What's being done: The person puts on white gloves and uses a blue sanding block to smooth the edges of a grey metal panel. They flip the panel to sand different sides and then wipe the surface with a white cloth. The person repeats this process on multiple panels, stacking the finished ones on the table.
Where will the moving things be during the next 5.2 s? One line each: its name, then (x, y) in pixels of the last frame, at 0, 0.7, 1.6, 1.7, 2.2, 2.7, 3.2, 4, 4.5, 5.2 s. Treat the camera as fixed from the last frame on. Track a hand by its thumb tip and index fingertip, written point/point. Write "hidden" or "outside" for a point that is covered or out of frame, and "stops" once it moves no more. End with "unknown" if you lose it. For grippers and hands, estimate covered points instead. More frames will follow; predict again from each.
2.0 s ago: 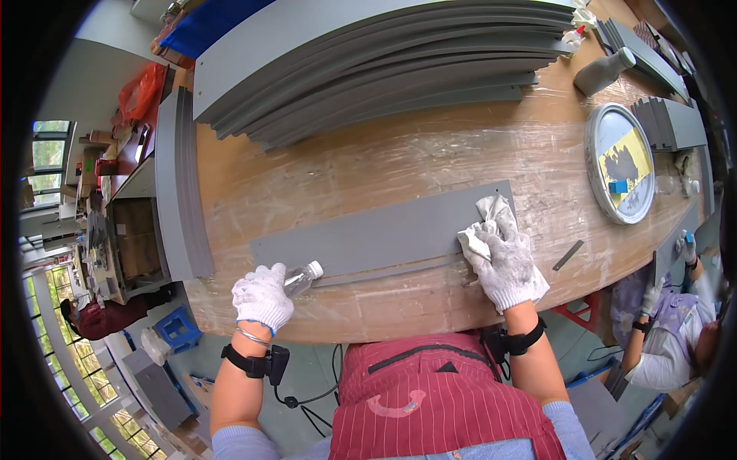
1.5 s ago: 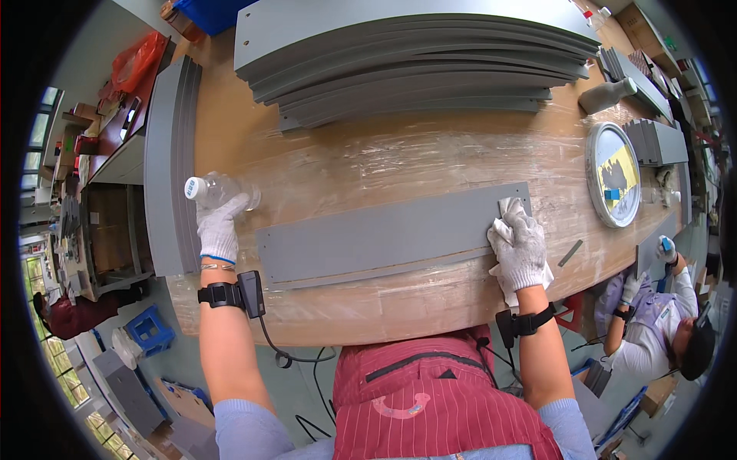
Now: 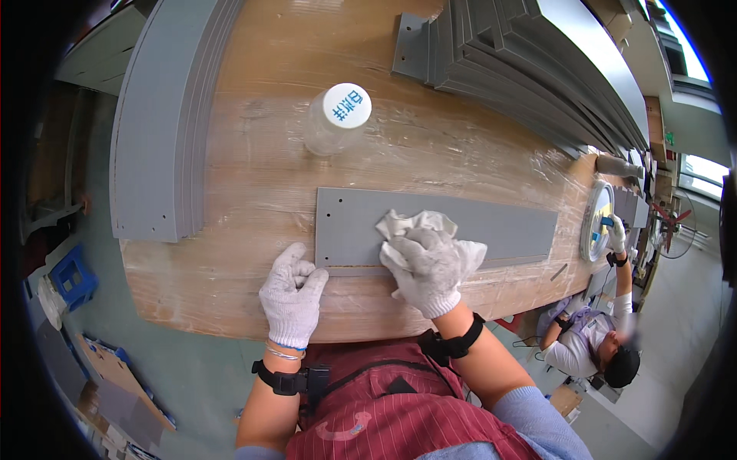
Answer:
white cloth: (428, 233) (484, 240) (515, 236) (529, 239) (540, 220) (540, 240) (496, 247) (494, 210) (408, 215) (389, 243)
left hand: (321, 274)/(300, 247) (311, 274)/(292, 249) (275, 264)/(257, 240) (273, 266)/(255, 242) (425, 234)/(434, 193) (427, 239)/(437, 196) (425, 238)/(427, 197) (335, 275)/(300, 253) (344, 271)/(303, 251) (306, 273)/(274, 257)
right hand: (391, 253)/(395, 243) (472, 243)/(477, 240) (477, 215)/(480, 198) (511, 210)/(512, 203) (528, 210)/(529, 208) (539, 231)/(539, 232) (474, 236)/(477, 219) (486, 197)/(494, 186) (386, 202)/(390, 196) (328, 255)/(326, 234)

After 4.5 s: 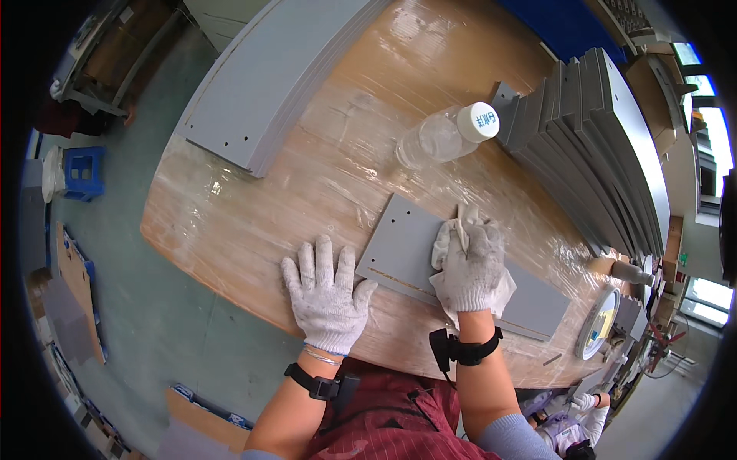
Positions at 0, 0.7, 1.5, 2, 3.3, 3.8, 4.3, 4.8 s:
grey panel with holes: (507, 285) (507, 285) (510, 300) (538, 304) (481, 290) (464, 294) (483, 301) (489, 300)
white cloth: (455, 251) (426, 272) (543, 313) (557, 330) (441, 317) (516, 296) (512, 311) (525, 285)
left hand: (372, 282)/(345, 246) (336, 269)/(315, 237) (349, 181)/(318, 170) (302, 245)/(301, 206) (364, 278)/(360, 250) (340, 253)/(358, 246) (324, 244)/(375, 254) (369, 277)/(380, 257)
right hand: (441, 231)/(444, 229) (370, 257)/(376, 238) (561, 303)/(555, 302) (573, 327)/(572, 317) (417, 323)/(416, 303) (491, 279)/(503, 268) (511, 315)/(510, 306) (527, 286)/(532, 286)

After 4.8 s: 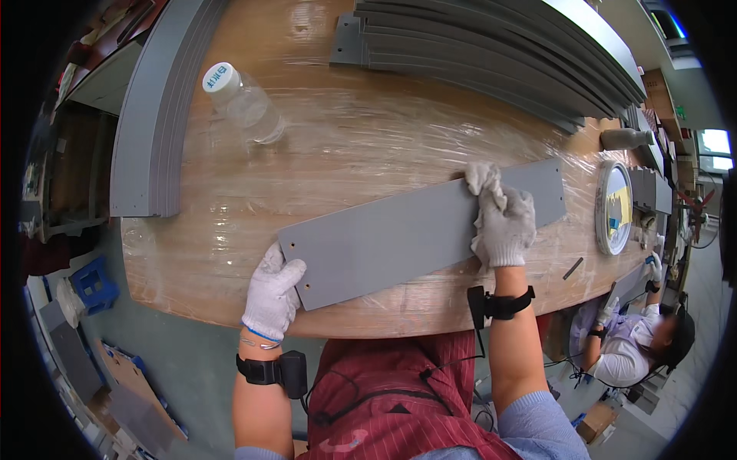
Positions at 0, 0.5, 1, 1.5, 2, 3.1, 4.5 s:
grey panel with holes: (432, 230) (399, 240) (409, 242) (452, 234) (435, 232) (410, 235) (410, 235)
white cloth: (486, 195) (531, 214) stops
clear plastic bottle with white cap: (246, 106) (246, 106) (246, 106) (246, 106) (246, 106) (246, 106) (279, 139)
left hand: (291, 256)/(302, 233) (256, 251)/(247, 237) (314, 229)/(308, 236) (444, 214)/(437, 216) (443, 218)/(436, 220) (257, 150)/(205, 139) (293, 164)/(256, 114)
right hand: (487, 195)/(497, 193) (533, 211)/(540, 218) (535, 211)/(539, 219) (529, 211)/(535, 222) (524, 215)/(534, 220) (528, 211)/(534, 220) (531, 205)/(538, 202)

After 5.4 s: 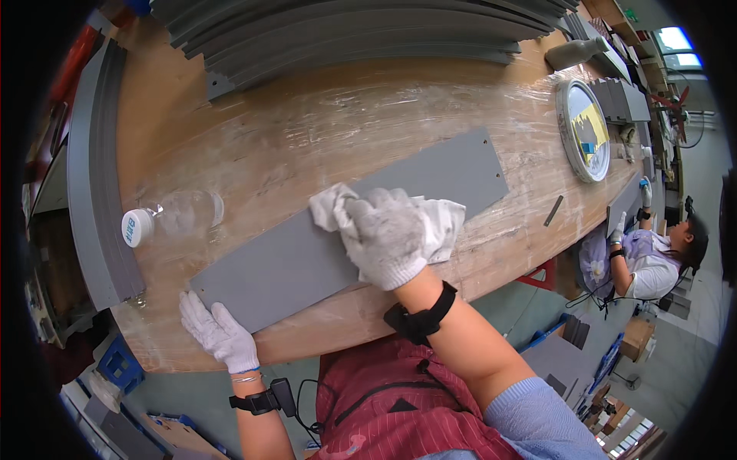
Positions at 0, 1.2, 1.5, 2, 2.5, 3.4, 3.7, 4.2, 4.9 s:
white cloth: (397, 219) (452, 152) (434, 159) (301, 345) (261, 299) (491, 131) (521, 131) stops
blue sanding block: (587, 148) (587, 148) (587, 148) (587, 148) (587, 148) (587, 148) (587, 148) (582, 151) (586, 131)
left hand: (215, 305)/(190, 290) (220, 303)/(192, 290) (256, 328)/(219, 306) (236, 339)/(199, 327) (220, 337)/(194, 320) (195, 336)/(196, 328) (175, 342)/(177, 337) (174, 340)/(169, 331) (177, 349)/(171, 338)
right hand: (353, 222)/(361, 211) (454, 164)/(470, 133) (428, 168)/(440, 142) (295, 337)/(288, 318) (231, 322)/(214, 303) (504, 144)/(507, 127) (568, 133)/(577, 126) (576, 152)/(587, 150) (584, 133)/(590, 132)

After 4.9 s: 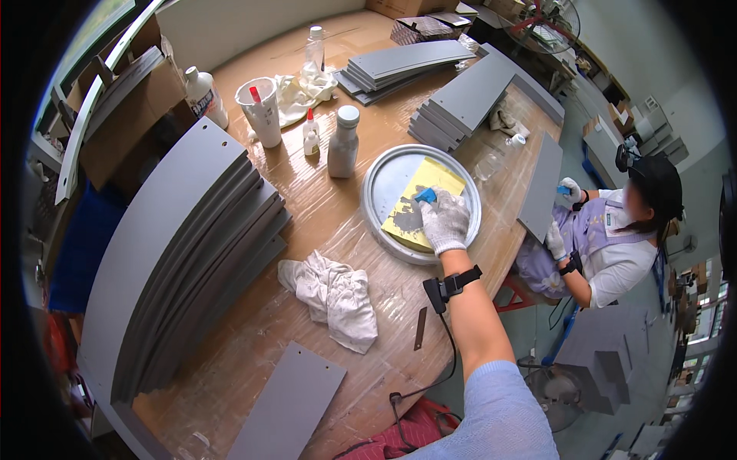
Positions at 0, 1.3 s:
grey panel with holes: (280, 420) (266, 435)
blue sanding block: (426, 197) (413, 258)
right hand: (422, 204)/(432, 192) (437, 256)/(412, 248)

